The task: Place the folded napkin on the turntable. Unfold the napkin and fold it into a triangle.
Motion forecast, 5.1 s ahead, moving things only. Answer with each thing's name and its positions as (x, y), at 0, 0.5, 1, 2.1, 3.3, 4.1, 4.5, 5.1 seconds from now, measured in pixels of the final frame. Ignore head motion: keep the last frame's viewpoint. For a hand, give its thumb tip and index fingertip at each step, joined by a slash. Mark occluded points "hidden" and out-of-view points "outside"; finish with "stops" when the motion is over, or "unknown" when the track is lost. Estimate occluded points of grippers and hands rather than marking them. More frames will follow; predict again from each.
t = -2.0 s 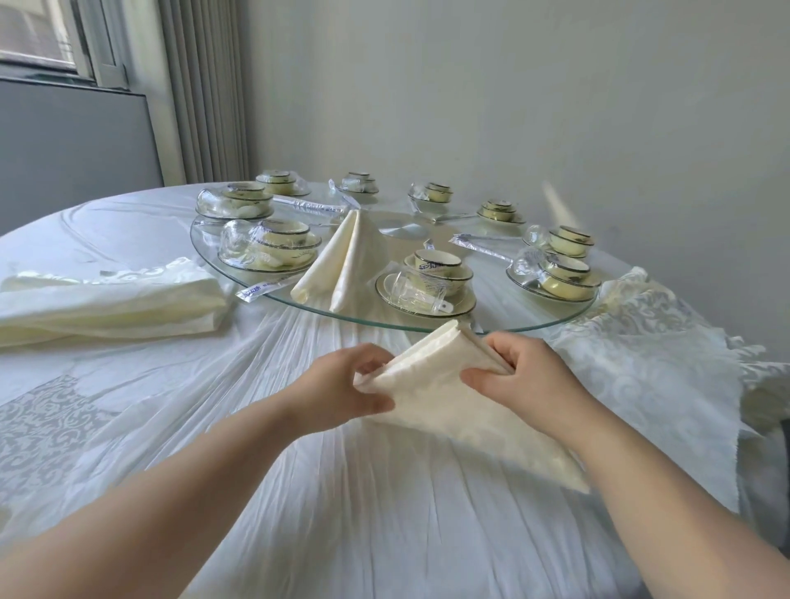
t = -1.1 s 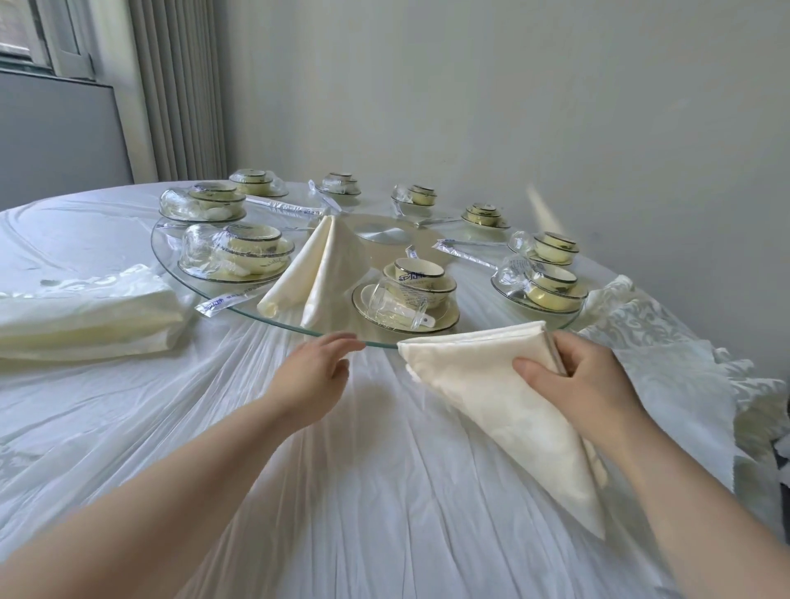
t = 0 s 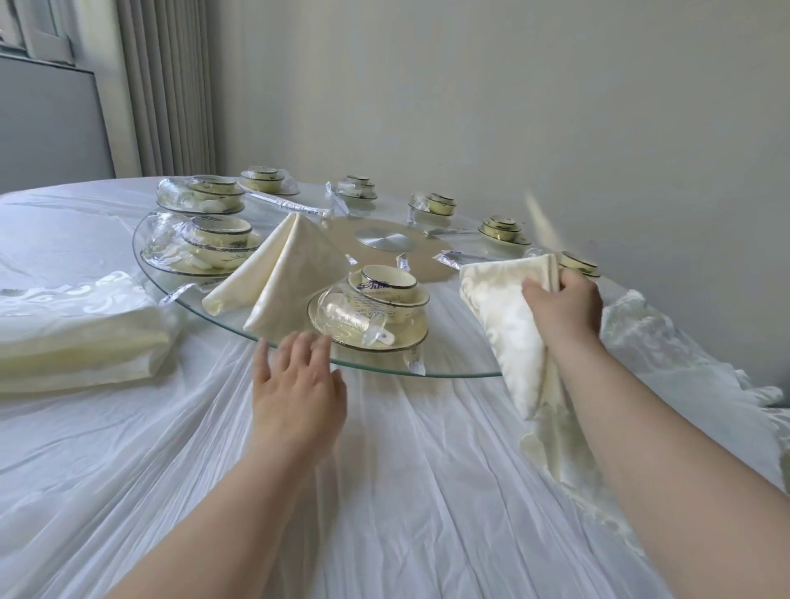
cream damask napkin: (509, 319) (436, 293) (423, 296) (428, 293) stops
cream damask napkin: (691, 401) (691, 401) (691, 401) (691, 401) (738, 476) (736, 503) outside outside
left hand: (333, 363)/(324, 341) (377, 385)/(380, 333) (373, 379)/(377, 335) (364, 396)/(377, 338) (411, 369)/(407, 346) (588, 561)/(564, 483) outside/(608, 432) (620, 373)/(672, 413)
right hand: (526, 279)/(536, 296) (453, 256)/(457, 260) (426, 285)/(453, 280) (415, 332)/(458, 317) (638, 480)/(608, 491) (663, 563)/(641, 544) (687, 516)/(668, 498) outside

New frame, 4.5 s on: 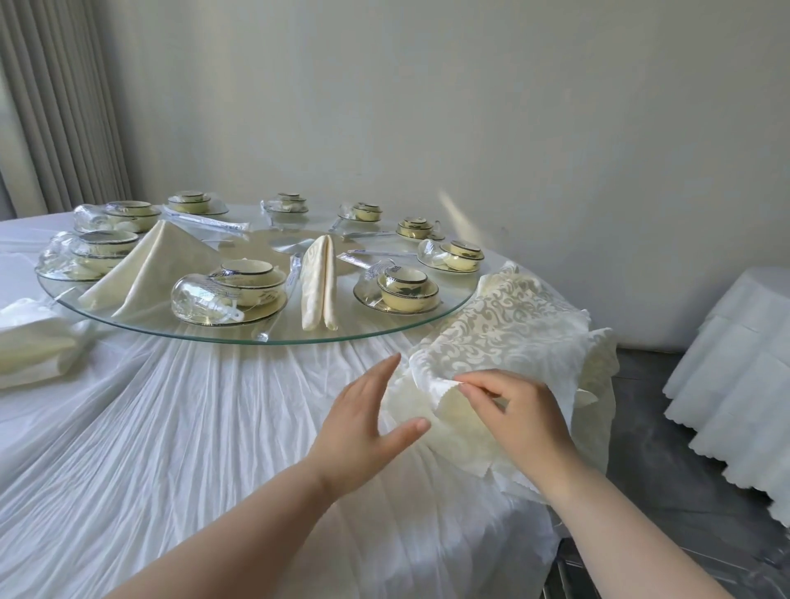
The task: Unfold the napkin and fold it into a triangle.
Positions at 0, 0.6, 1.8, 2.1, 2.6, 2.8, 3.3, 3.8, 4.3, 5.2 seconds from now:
cream damask napkin: (506, 358) (467, 389) (134, 494) outside (88, 553) (184, 494) (181, 505) (210, 512) (210, 507) (205, 539)
left hand: (442, 431)/(408, 341) (356, 283)/(365, 294) unknown
right hand: (453, 382)/(446, 375) (437, 261)/(444, 278) unknown

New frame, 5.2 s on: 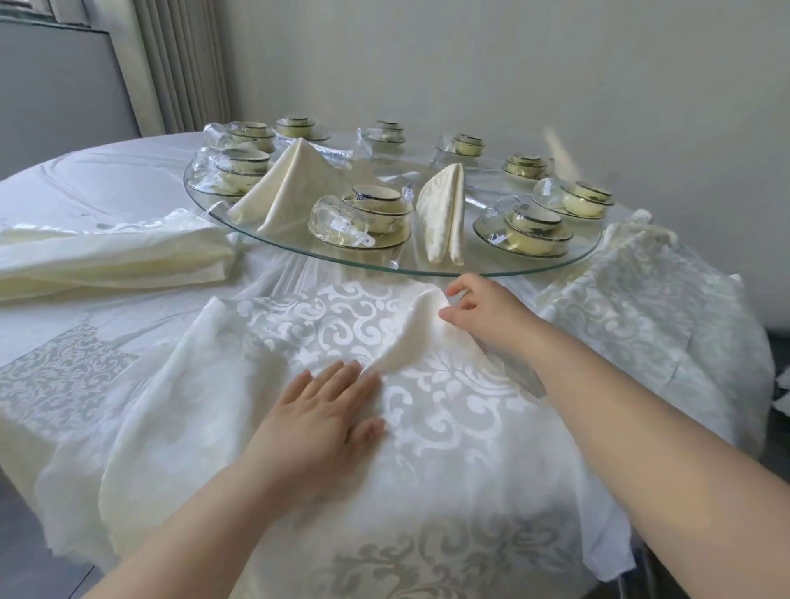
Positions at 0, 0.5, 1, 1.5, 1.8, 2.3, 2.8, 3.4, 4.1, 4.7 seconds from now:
cream damask napkin: (383, 438) (380, 471) (380, 472) (383, 478) (385, 474) (412, 469) (408, 467) (413, 564) (311, 400) (355, 385)
left hand: (365, 433)/(383, 345) (396, 430)/(387, 351) (381, 402)/(379, 351) (380, 401)/(377, 350) (383, 401)/(378, 351) (394, 403)/(383, 353) (392, 404)/(382, 359) (379, 403)/(376, 385) (124, 324)/(140, 314) (352, 450)/(360, 371)
right hand: (435, 307)/(440, 293) (582, 537)/(606, 537) (684, 532)/(681, 557) (605, 506)/(616, 508) (591, 519)/(607, 553) (687, 401)/(694, 381) outside/(493, 580) outside (435, 333)/(416, 330) (417, 338)/(416, 326)

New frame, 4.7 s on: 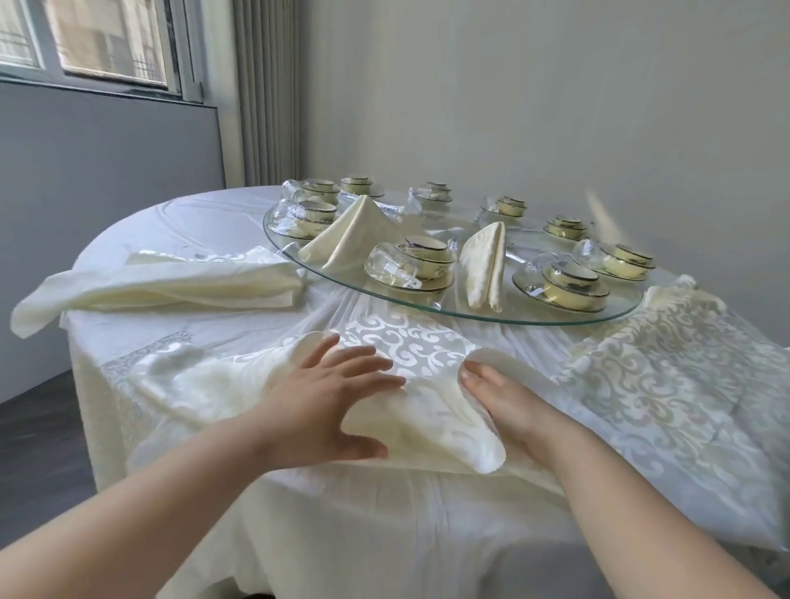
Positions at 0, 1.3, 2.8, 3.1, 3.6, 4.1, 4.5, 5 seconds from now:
cream damask napkin: (395, 408) (371, 402) (406, 416) (411, 424) (420, 428) (427, 418) (422, 399) (425, 400)
left hand: (394, 453)/(404, 389) (320, 336)/(309, 303) (348, 298)/(352, 283) (337, 340)/(369, 324) (376, 324)/(387, 325) (394, 323)/(397, 301) (464, 439)/(475, 393) (473, 447)/(474, 392)
right hand: (455, 369)/(454, 360) (434, 394)/(430, 364) (550, 386)/(549, 393) (554, 398)/(556, 404) (558, 398)/(558, 405) (556, 391)/(556, 396) (628, 432)/(649, 455) (739, 461)/(735, 467)

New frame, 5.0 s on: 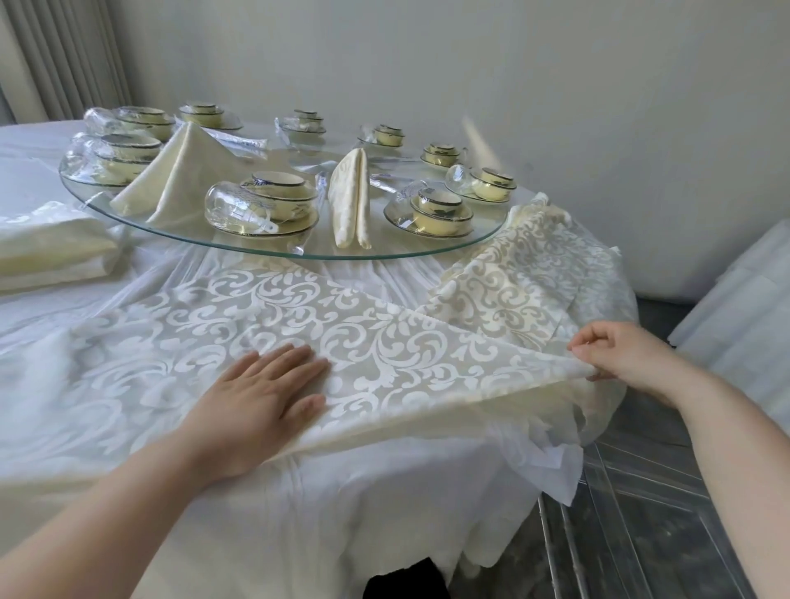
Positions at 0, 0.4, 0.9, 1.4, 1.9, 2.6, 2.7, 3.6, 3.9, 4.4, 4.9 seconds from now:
cream damask napkin: (278, 358) (278, 357) (278, 359) (242, 353) (212, 367) (187, 368) (187, 368) (181, 395) (214, 387) (266, 367) (263, 368)
left hand: (306, 405)/(336, 338) (301, 405)/(331, 334) (297, 405)/(327, 330) (243, 375)/(272, 342) outside outside outside outside (49, 238)/(66, 230) (218, 281)/(236, 268) (236, 283)/(232, 252)
right hand: (568, 352)/(564, 357) (349, 382)/(341, 342) (484, 356)/(477, 319) (290, 340)/(274, 322) (254, 352)/(259, 316) (252, 352)/(255, 314) (254, 350)/(256, 314) (222, 503)/(224, 514) (246, 375)/(239, 362) (263, 397)/(254, 367) (266, 392)/(256, 386)

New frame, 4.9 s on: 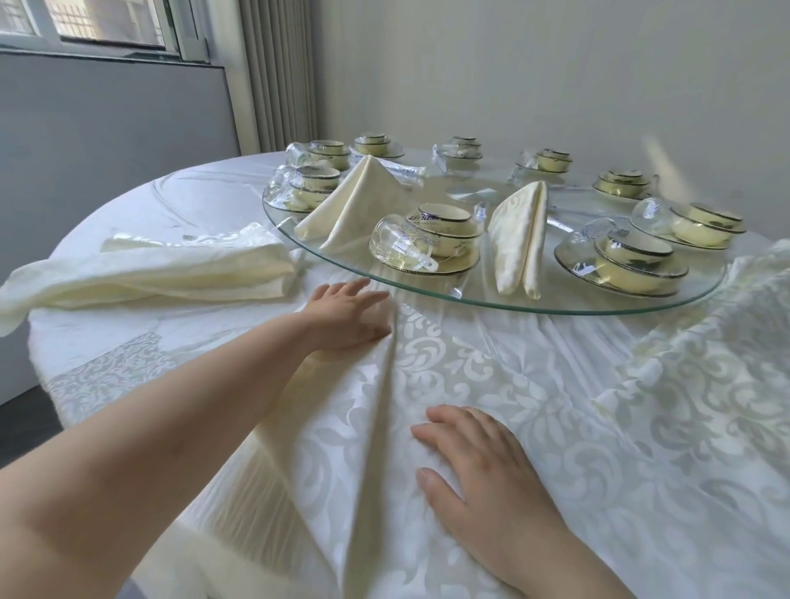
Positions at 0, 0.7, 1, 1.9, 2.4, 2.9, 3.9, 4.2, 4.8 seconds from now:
cream damask napkin: (407, 426) (396, 439) (398, 444) (413, 433) (419, 464) (394, 501) (357, 429) (369, 427) (346, 436)
left hand: (389, 322)/(389, 287) (384, 483)/(385, 397) (386, 458)/(382, 384) (295, 333)/(281, 296) outside outside (301, 537)/(326, 471) (304, 519)/(331, 484) (300, 509)/(324, 476)
right hand: (415, 472)/(401, 453) (437, 488)/(394, 402) (419, 454)/(402, 437) (365, 550)/(361, 556) outside/(521, 588) unknown

